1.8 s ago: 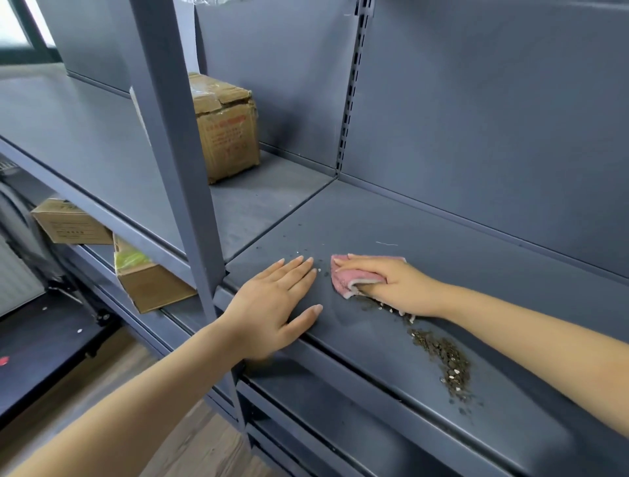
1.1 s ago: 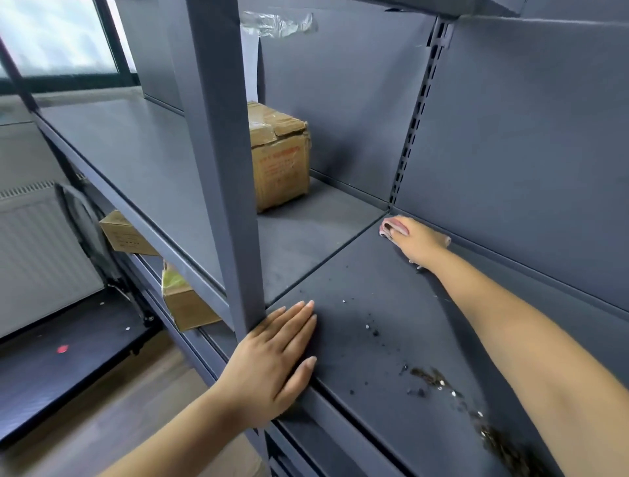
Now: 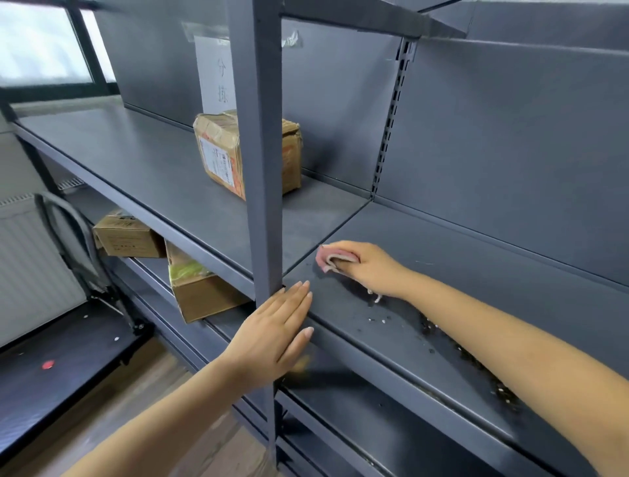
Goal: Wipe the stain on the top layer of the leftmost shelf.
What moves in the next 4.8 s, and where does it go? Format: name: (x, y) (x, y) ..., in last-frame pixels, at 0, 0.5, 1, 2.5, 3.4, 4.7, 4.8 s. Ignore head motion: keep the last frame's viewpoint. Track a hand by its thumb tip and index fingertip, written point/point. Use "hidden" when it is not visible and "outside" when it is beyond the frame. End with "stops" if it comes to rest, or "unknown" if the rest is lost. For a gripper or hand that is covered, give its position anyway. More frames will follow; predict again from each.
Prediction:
pink cleaning cloth: (336, 260) (352, 295) (295, 268) (521, 361) (458, 314) (524, 332) (551, 345)
left hand: (310, 315)/(302, 297) (300, 327)/(294, 302) (286, 334)/(279, 311) (400, 344)/(380, 328) (389, 330)/(371, 311) (392, 335)/(375, 308) (389, 332)/(369, 313)
right hand: (328, 258)/(315, 261) (351, 304)/(334, 311) (296, 267)/(279, 264) (524, 349)/(514, 374) (455, 300)/(441, 301) (520, 309)/(511, 304) (549, 328)/(532, 322)

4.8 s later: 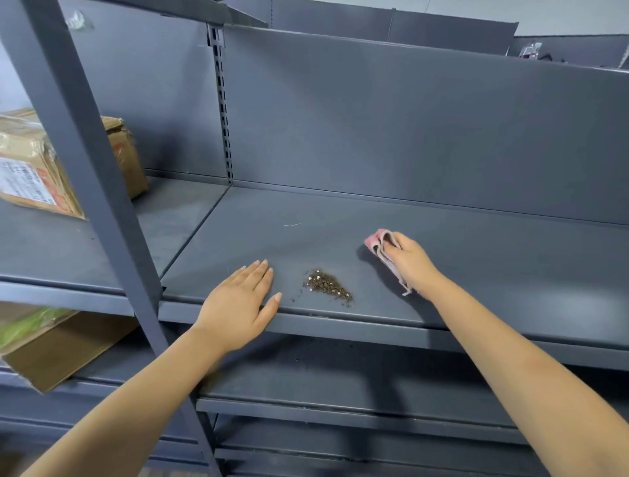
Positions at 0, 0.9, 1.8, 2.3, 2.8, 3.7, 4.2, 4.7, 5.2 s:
pink cleaning cloth: (383, 249) (321, 216) (327, 257) (346, 253) (379, 275) (294, 267) (302, 275) (351, 272) (401, 271)
left hand: (278, 285)/(259, 281) (256, 279)/(243, 273) (261, 281)/(246, 272) (272, 288)/(254, 287) (273, 306)/(275, 262) (250, 319)/(252, 265) (259, 312)/(254, 268) (284, 307)/(287, 263) (301, 305)/(296, 263)
right hand: (379, 238)/(370, 239) (318, 204)/(314, 210) (321, 248)/(321, 260) (342, 240)/(342, 254) (383, 261)/(377, 277) (315, 273)/(289, 277) (326, 274)/(302, 281) (353, 272)/(346, 264) (420, 284)/(398, 278)

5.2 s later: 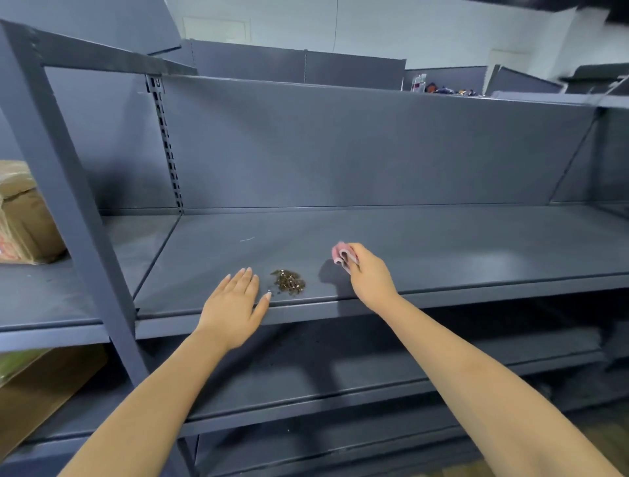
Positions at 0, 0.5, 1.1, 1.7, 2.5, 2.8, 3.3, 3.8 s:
pink cleaning cloth: (344, 256) (363, 255) (296, 254) (307, 275) (559, 298) outside outside outside
left hand: (270, 294)/(258, 267) (288, 294)/(268, 268) (277, 290)/(256, 300) (257, 297)/(246, 272) (528, 305)/(518, 277) outside outside outside
right hand: (359, 263)/(342, 262) (372, 253)/(359, 257) (303, 250)/(294, 257) (309, 276)/(300, 274) (580, 308)/(553, 304) outside outside outside

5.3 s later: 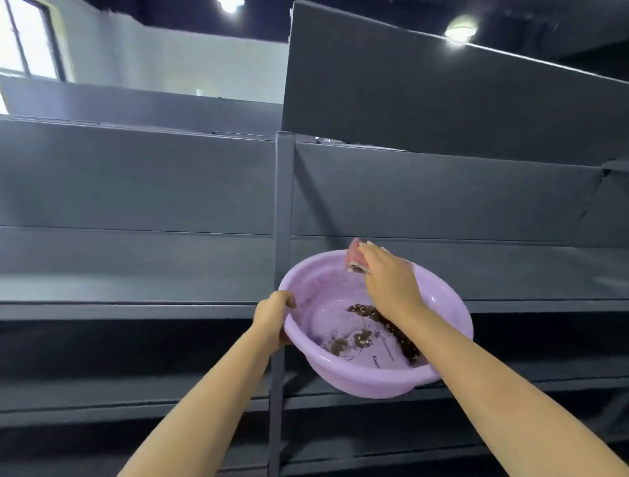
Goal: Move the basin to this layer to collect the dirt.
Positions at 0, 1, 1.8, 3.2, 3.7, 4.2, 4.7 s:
pink cleaning cloth: (358, 257) outside outside outside outside outside outside
purple plastic basin: (374, 323) outside outside outside outside outside outside
left hand: (295, 307)/(296, 306) outside outside outside outside outside outside
right hand: (373, 267)/(357, 260) outside outside outside outside outside outside

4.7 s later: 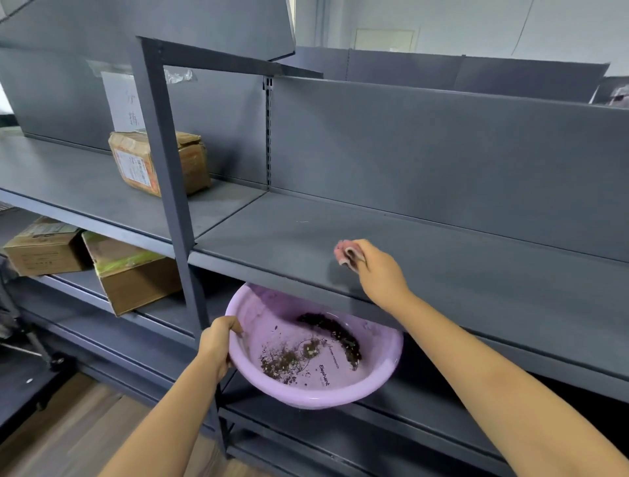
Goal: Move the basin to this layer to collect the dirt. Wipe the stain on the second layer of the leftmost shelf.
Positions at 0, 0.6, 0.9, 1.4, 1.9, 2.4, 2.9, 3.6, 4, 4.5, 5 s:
pink cleaning cloth: (347, 254) (301, 309) (334, 346) (422, 420) (521, 326) (483, 294) (486, 307) (604, 457) outside outside outside
purple plastic basin: (313, 344) (317, 364) (327, 381) (334, 464) (321, 294) (367, 243) (387, 233) (376, 230) (376, 230) hidden hidden
left hand: (243, 336)/(244, 332) (238, 363)/(242, 358) (244, 406)/(247, 399) outside (264, 352)/(251, 328) (344, 249)/(325, 249) (362, 230)/(358, 237) (522, 475)/(486, 462) outside outside outside/(552, 465)
right hand: (358, 257)/(346, 254) (313, 311)/(299, 305) (347, 351)/(328, 346) (444, 430)/(413, 419) (558, 345)/(512, 317) (516, 307)/(484, 289) (513, 317)/(483, 300) outside/(593, 462) outside outside outside

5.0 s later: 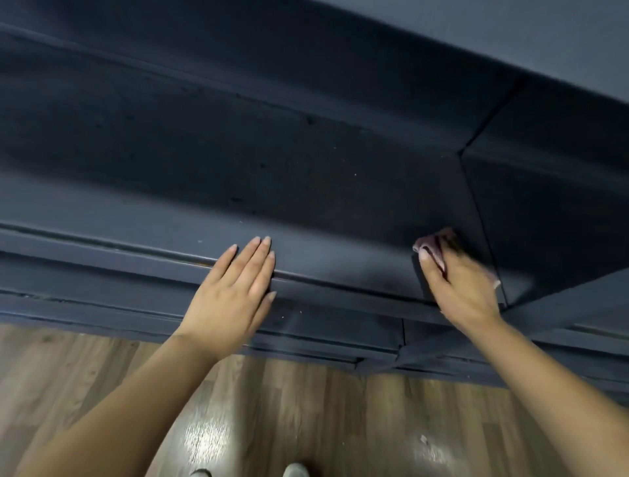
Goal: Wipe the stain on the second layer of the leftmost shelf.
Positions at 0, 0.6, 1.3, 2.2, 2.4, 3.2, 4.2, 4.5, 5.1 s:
pink cleaning cloth: (434, 251) (355, 224) (463, 224) (377, 171) (451, 197) (417, 168) (450, 162) (443, 156) (323, 142)
left hand: (273, 281)/(259, 253) (280, 263)/(261, 222) (323, 265)/(313, 233) (326, 258)/(312, 233) (339, 253)/(321, 226) (335, 230)/(315, 211) (335, 235)/(319, 209) stops
right hand: (423, 247)/(427, 241) (355, 221)/(362, 197) (453, 216)/(455, 217) (377, 172)/(374, 166) (452, 194)/(457, 196) (421, 170)/(417, 163) (446, 159)/(451, 165) (436, 145)/(444, 157) (326, 142)/(321, 132)

